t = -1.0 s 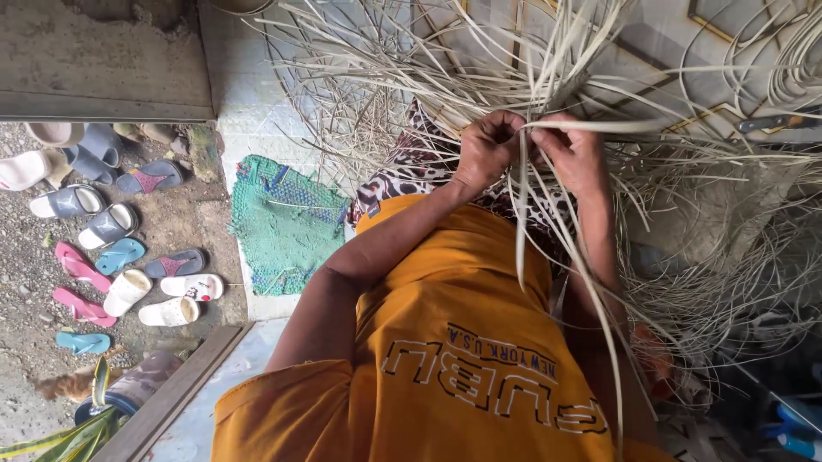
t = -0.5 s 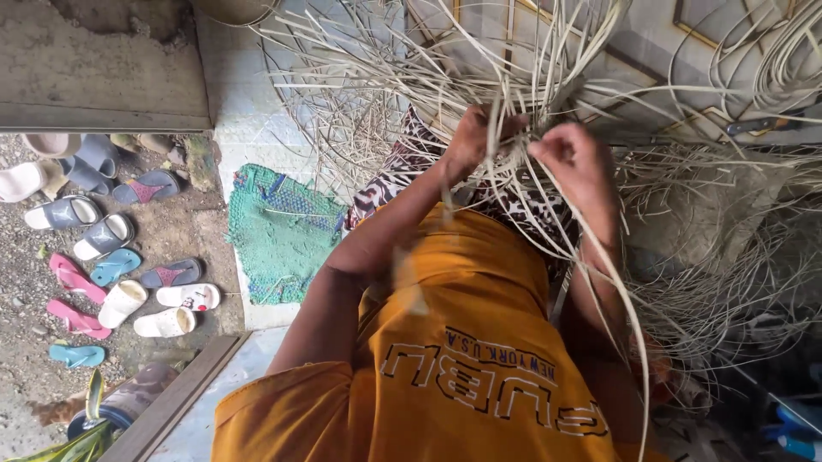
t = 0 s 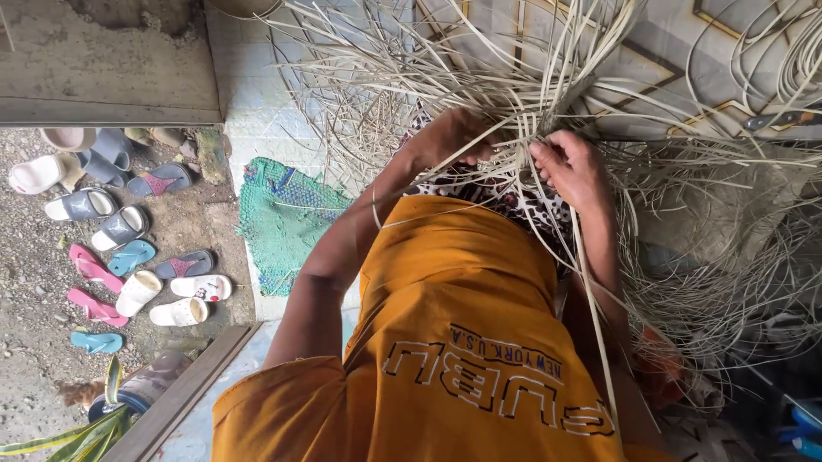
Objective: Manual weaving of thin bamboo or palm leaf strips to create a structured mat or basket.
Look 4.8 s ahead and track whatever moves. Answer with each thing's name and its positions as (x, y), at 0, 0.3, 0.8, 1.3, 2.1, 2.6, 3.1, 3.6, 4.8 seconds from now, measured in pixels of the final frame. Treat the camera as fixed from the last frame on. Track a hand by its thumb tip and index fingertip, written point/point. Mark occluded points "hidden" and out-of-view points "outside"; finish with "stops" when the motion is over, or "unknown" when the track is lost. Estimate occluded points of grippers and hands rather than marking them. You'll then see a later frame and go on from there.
left hand: (487, 153)/(497, 149) (473, 148)/(480, 134) (510, 146)/(510, 154) (510, 149)/(515, 153) (509, 149)/(512, 159) (513, 148)/(519, 153) (513, 150)/(518, 155) (518, 147)/(526, 147) (522, 143)/(527, 136)
right hand: (535, 143)/(539, 152) (540, 139)/(552, 130) (598, 109)/(633, 62) (522, 153)/(513, 144) (518, 140)/(522, 132) (524, 135)/(521, 134) (524, 137)/(524, 133) (527, 139)/(526, 138) (533, 137)/(532, 138)

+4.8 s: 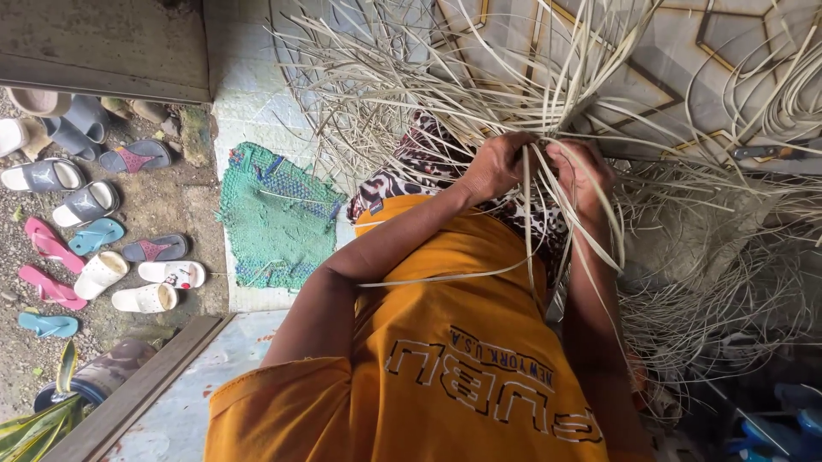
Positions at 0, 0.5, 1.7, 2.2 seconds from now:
palm strip weaving with long loose ends: (545, 135) (545, 125) (540, 122) (539, 107)
left hand: (535, 153)/(540, 147) (532, 149)/(539, 143) (526, 56)/(537, 51) (461, 80)/(484, 65)
right hand: (547, 148)/(546, 149) (548, 134)/(544, 123) (548, 172)/(548, 165) (553, 175)/(570, 145)

